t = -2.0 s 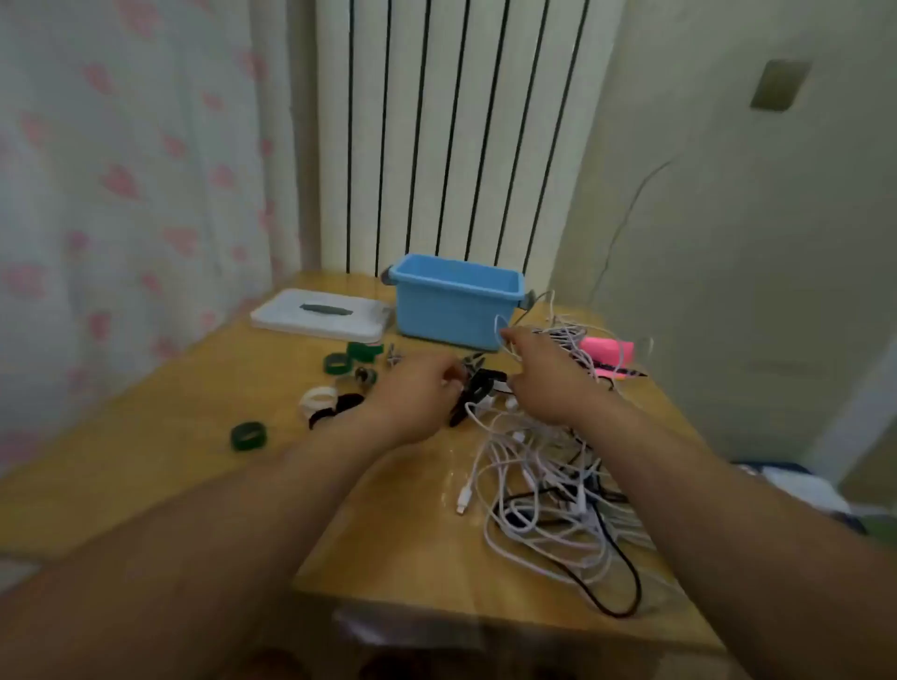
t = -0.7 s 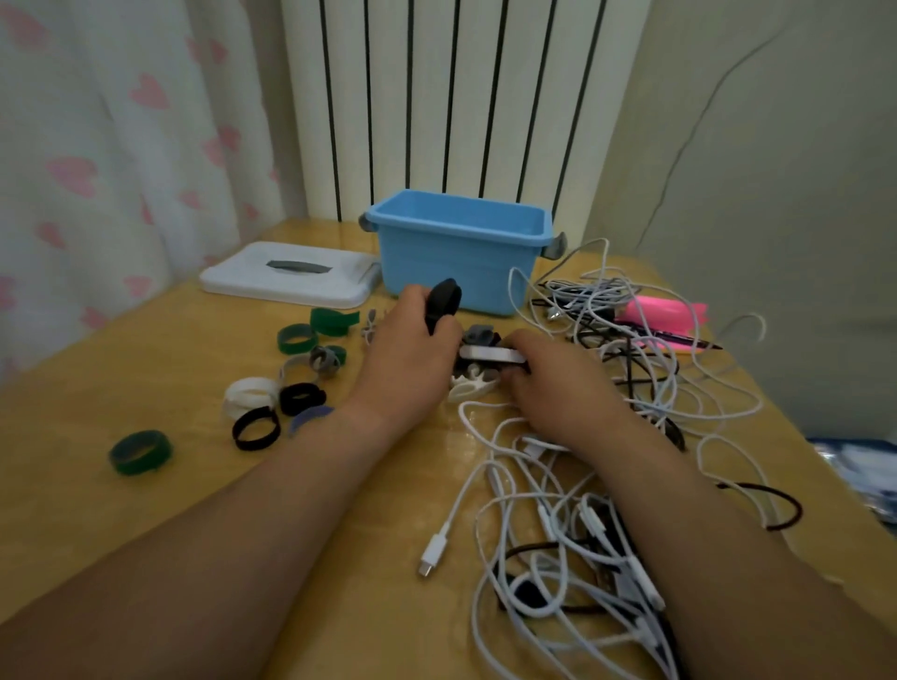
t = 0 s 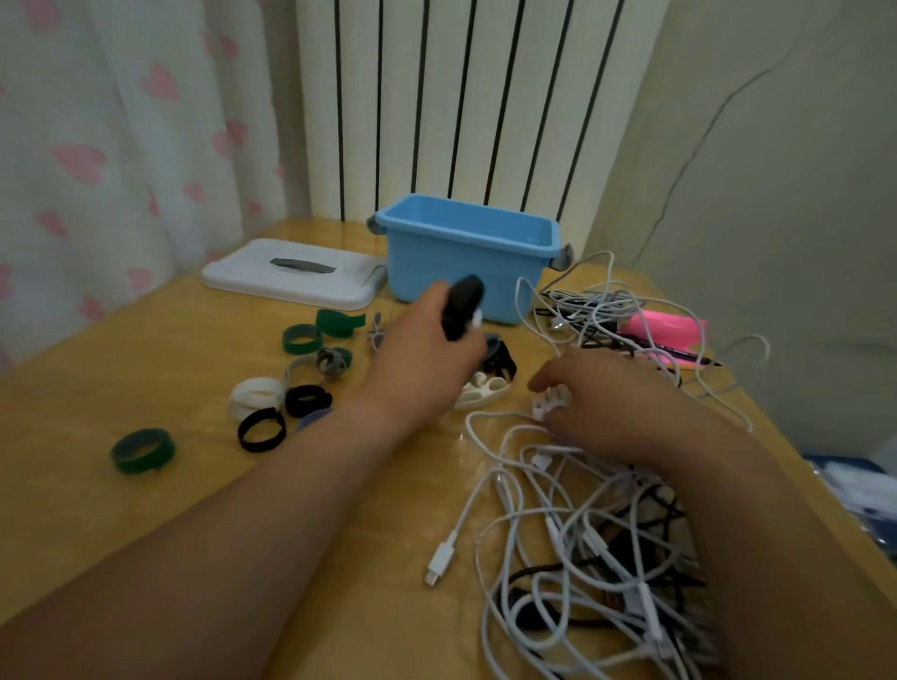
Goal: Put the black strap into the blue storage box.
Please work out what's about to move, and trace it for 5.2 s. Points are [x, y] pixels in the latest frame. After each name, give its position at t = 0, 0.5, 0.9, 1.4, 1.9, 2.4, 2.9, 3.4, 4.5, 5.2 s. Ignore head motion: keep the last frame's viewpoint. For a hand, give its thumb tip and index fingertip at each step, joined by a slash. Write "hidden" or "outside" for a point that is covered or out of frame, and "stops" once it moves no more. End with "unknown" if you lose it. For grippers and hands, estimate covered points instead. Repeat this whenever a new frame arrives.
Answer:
black oval cable holder: [461, 306] [507, 362] [476, 302] [512, 336] [485, 225] hidden hidden hidden hidden hidden
white oval cable holder: [476, 318] [492, 313] [504, 309] [550, 340] [504, 188] hidden hidden hidden hidden hidden
translucent cable clip: [551, 401] [537, 409] [525, 326] hidden hidden hidden hidden hidden hidden hidden
light gray cable holder: hidden [423, 334] [423, 334] [423, 334] [419, 321] [416, 307] [413, 293] [436, 292] hidden hidden
bunch of dark cable clips: [496, 358] [496, 358] [496, 358] [496, 358] [496, 358] [476, 352] [492, 361] [502, 345] [491, 223] hidden
dark gray oval cable holder: hidden hidden hidden hidden hidden hidden [452, 350] [452, 350] [452, 350] [397, 317]
left hand: [483, 327]/[476, 313] [499, 376]/[491, 365] [506, 316]/[495, 300] [518, 321]/[525, 293] [394, 297]/[404, 276] [447, 355]/[422, 350] [426, 305]/[415, 298] [437, 299]/[447, 319] [353, 276]/[377, 266] [322, 281]/[340, 267]
right hand: [544, 411]/[528, 386] [542, 417]/[517, 388] [533, 298]/[509, 320] [514, 293]/[500, 300] [471, 222]/[528, 158] [445, 357]/[466, 342] [473, 366]/[497, 369] [477, 358]/[503, 352] [496, 216]/[503, 221] [366, 332]/[396, 322]

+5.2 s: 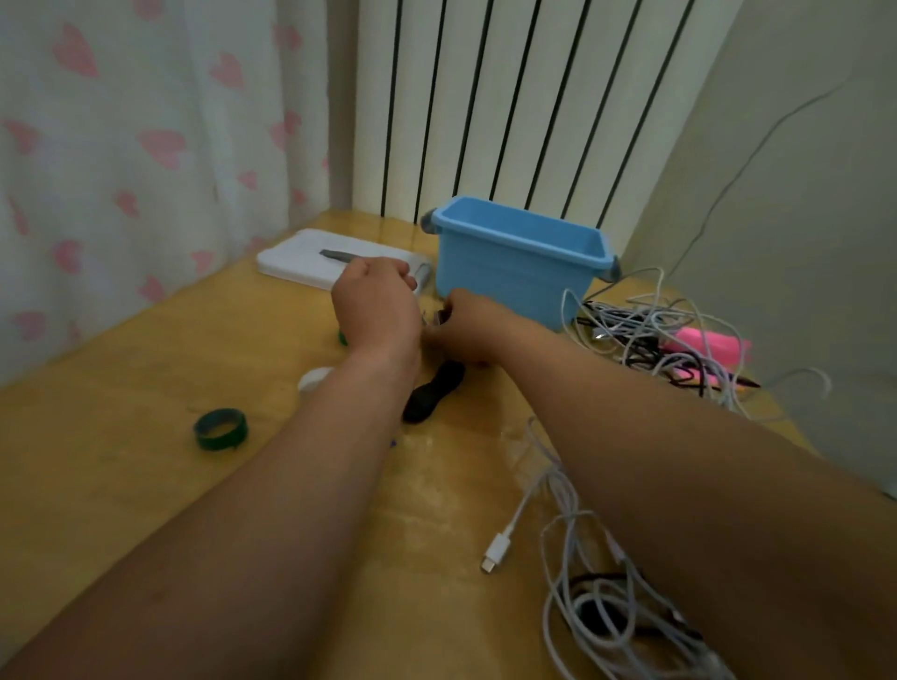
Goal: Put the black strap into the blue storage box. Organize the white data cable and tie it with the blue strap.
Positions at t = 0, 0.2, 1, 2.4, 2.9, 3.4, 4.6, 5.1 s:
dark gray oval cable holder: [444, 315] [465, 320] [523, 362] hidden hidden hidden hidden hidden
black strap: [433, 391] [433, 391] [522, 336] hidden hidden hidden hidden hidden
white data cable: [533, 491] [533, 491] [533, 491] [533, 491] [533, 491] [543, 493] [496, 274] [554, 342]
left hand: [389, 277]/[408, 265] [410, 272]/[424, 287] [503, 291]/[502, 313] [537, 361]/[530, 385] [570, 375]/[523, 426] [541, 501]/[536, 494] [440, 258]/[449, 255] [557, 358]/[543, 363]
right hand: [419, 329]/[445, 320] [448, 328]/[471, 328] [509, 352]/[510, 328] [580, 391]/[578, 403] [561, 433]/[531, 410] [563, 402]/[583, 421] [633, 308]/[625, 339] [692, 284]/[658, 321]

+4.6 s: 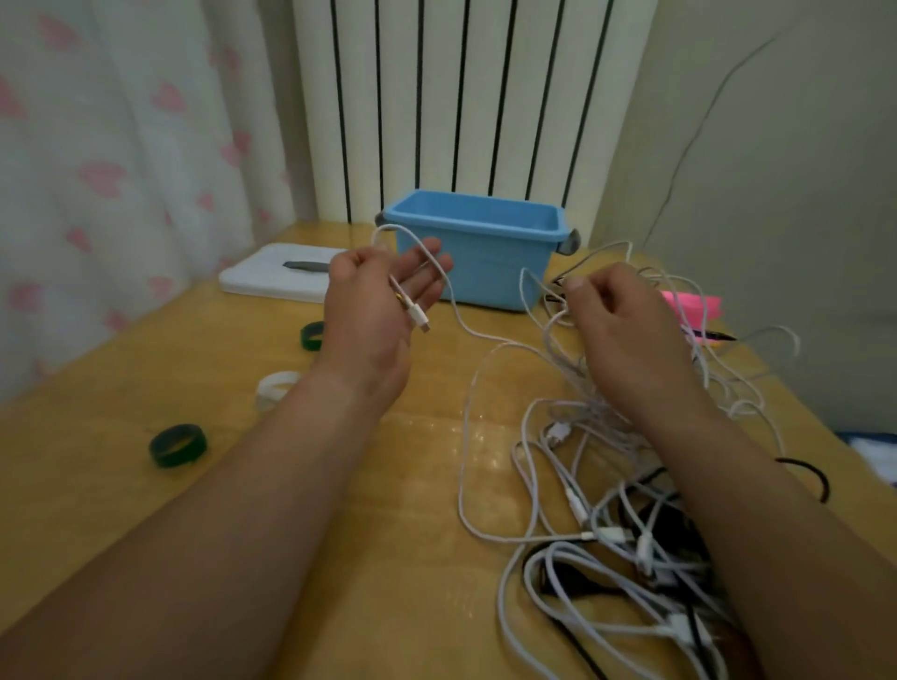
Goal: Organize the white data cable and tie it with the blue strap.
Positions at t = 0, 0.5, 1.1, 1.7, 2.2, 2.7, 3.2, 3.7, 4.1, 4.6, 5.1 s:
white data cable: [428, 255] [493, 316] [520, 354] [475, 294] [385, 290] [496, 299] [462, 299] [474, 294] [433, 272] [517, 317] [434, 272]
left hand: [378, 249]/[387, 245] [510, 334]/[497, 340] [521, 359]/[515, 378] [485, 281]/[498, 301] [390, 240]/[407, 255] [515, 289]/[504, 314] [475, 260]/[484, 295] [496, 278]/[513, 306] [478, 263]/[459, 299] [538, 336]/[538, 355] [470, 257]/[479, 271]
right hand: [574, 272]/[573, 305] [623, 239]/[600, 282] [679, 231]/[638, 293] [502, 331]/[489, 332] [544, 332]/[548, 338] [550, 303]/[560, 340] [540, 312]/[539, 327] [498, 342]/[498, 343] [561, 323]/[554, 316] [551, 315]/[548, 297] [560, 319]/[553, 327]

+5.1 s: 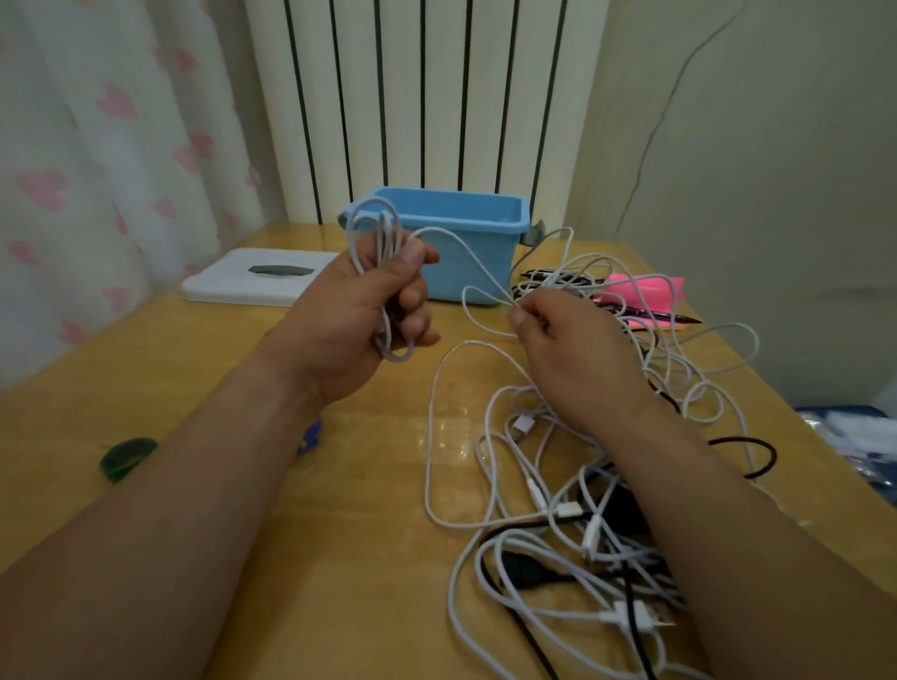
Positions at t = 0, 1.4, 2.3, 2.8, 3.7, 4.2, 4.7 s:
white data cable: [384, 269] [284, 197] [306, 180] [313, 221] [400, 250] [449, 300] [425, 298]
left hand: [421, 252]/[431, 266] [313, 175]/[344, 213] [339, 161]/[367, 185] [325, 201]/[350, 229] [415, 240]/[435, 259] [483, 283]/[476, 332] [454, 278]/[472, 306]
right hand: [520, 311]/[515, 319] [540, 321]/[527, 315] [600, 200]/[602, 183] [603, 279]/[612, 277] [545, 106]/[542, 137] [534, 125]/[526, 167] [441, 349]/[452, 359]

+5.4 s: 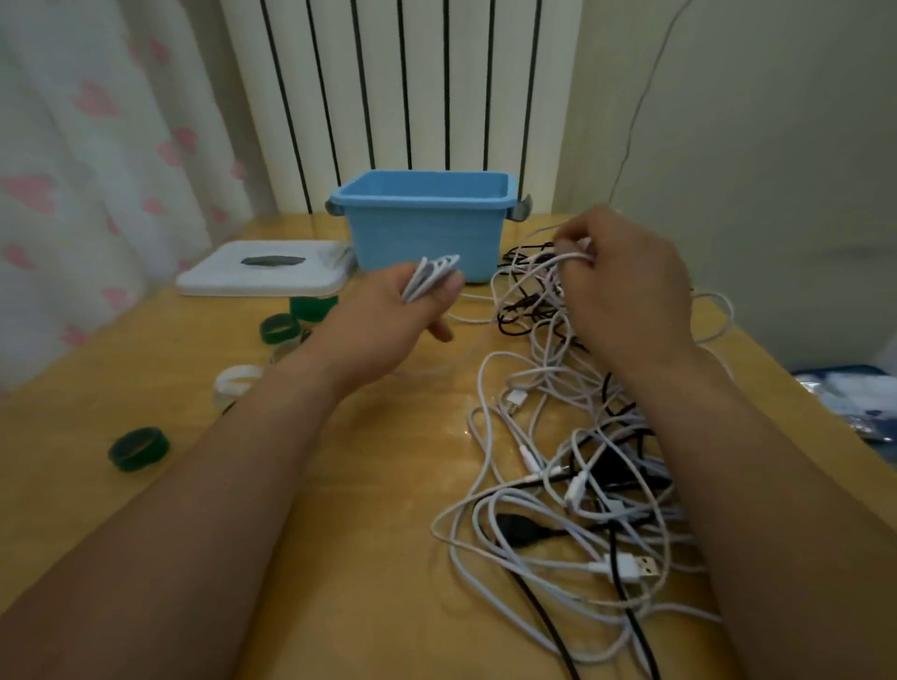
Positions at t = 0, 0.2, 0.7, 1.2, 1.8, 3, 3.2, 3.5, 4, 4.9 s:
white data cable: [430, 280] [480, 318] [474, 305] [476, 317] [429, 261] [482, 307] [486, 300] [475, 289] [399, 271] [411, 254]
left hand: [457, 267]/[456, 295] [507, 322]/[503, 333] [499, 328]/[491, 320] [509, 338]/[491, 340] [471, 241]/[474, 282] [509, 332]/[501, 343] [518, 325]/[517, 328] [496, 309]/[501, 313] [433, 253]/[419, 279] [441, 231]/[458, 238]
right hand: [573, 240]/[565, 240] [575, 234]/[560, 237] [549, 239]/[541, 251] [566, 236]/[562, 250] [470, 281]/[467, 292] [517, 264]/[499, 255] [519, 261]/[502, 245] [528, 249]/[513, 235] [503, 277]/[503, 253] [480, 269]/[471, 272]

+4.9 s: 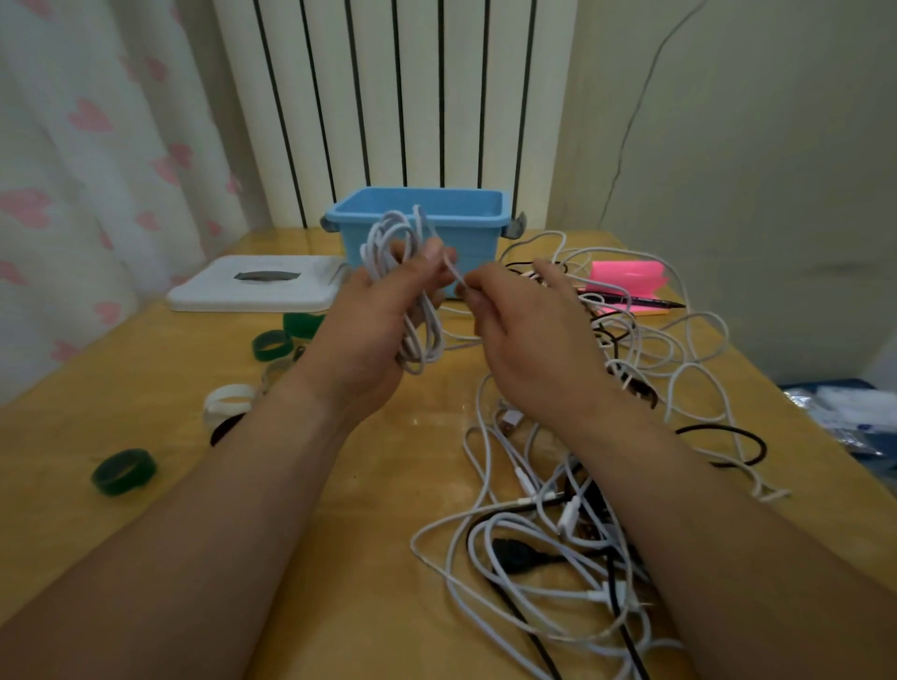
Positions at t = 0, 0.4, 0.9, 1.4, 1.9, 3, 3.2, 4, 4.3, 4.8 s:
white data cable: [406, 273] [325, 263] [421, 295] [407, 287] [464, 299] [56, 384] [47, 397] [400, 278] [396, 300] [420, 314]
blue strap: [274, 425] [274, 425] [274, 425] [274, 425] [274, 425] [274, 425] [277, 436] [435, 347] [461, 301] [464, 345]
left hand: [436, 251]/[454, 257] [342, 222]/[352, 242] [450, 269]/[467, 276] [435, 291]/[443, 306] [462, 339]/[464, 329] [97, 369]/[131, 459] [80, 382]/[117, 472] [430, 292]/[429, 322] [426, 320]/[417, 348] [448, 347]/[430, 370]
right hand: [475, 289]/[466, 291] [431, 355]/[435, 357] [462, 286]/[477, 272] [447, 297]/[458, 282] [417, 288]/[450, 301] [246, 346]/[264, 384] [254, 408]/[259, 410] [434, 316]/[428, 325] [504, 283]/[494, 286] [444, 290]/[439, 344]

